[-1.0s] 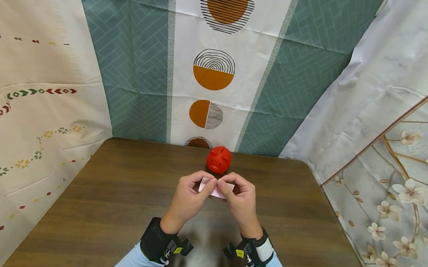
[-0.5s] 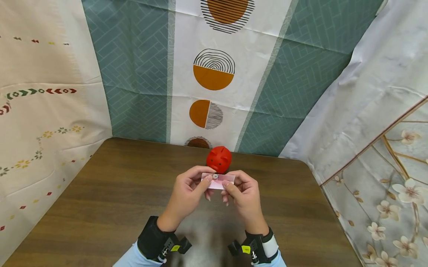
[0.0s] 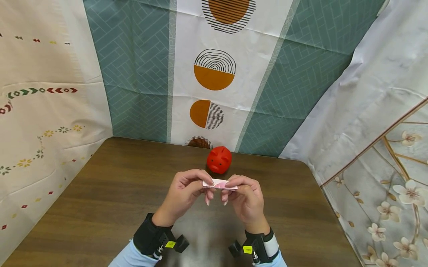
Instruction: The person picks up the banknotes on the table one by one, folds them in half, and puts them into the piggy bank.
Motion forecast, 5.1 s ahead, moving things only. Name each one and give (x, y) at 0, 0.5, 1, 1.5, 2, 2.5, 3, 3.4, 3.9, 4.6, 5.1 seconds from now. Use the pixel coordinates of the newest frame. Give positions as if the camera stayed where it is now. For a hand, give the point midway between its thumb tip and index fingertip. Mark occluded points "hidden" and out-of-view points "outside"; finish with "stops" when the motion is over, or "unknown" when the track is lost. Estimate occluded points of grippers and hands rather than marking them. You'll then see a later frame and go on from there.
left hand: (207, 183) (211, 178) (216, 188) (215, 188) (214, 187) (212, 185) (207, 181) (206, 181) (211, 186) (213, 189) (215, 190)
right hand: (230, 184) (222, 180) (217, 188) (218, 188) (220, 187) (223, 185) (226, 182) (227, 182) (223, 186) (219, 189) (217, 191)

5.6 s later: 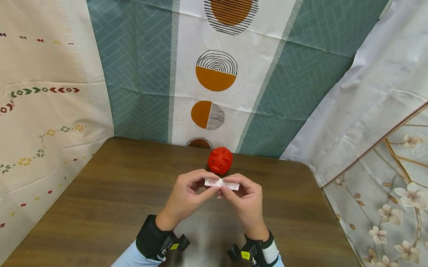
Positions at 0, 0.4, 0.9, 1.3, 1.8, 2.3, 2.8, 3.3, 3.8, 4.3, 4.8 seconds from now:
left hand: (217, 186) (217, 186) (215, 185) (213, 184) (210, 181) (207, 182) (214, 185) (215, 186) (214, 185) (210, 183) (214, 185)

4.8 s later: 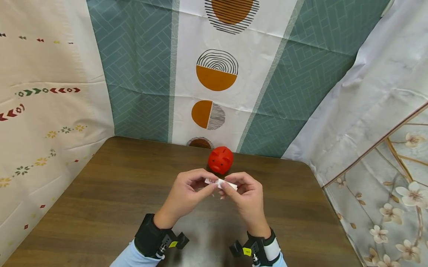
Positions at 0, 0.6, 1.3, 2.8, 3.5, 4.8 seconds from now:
pink banknote: (221, 183) (220, 181) (219, 181) (230, 142) (225, 145) (218, 148)
left hand: (216, 185) (214, 182) (209, 182) (220, 156) stops
right hand: (222, 184) (219, 181) (225, 182) (235, 138) (227, 141) (217, 151)

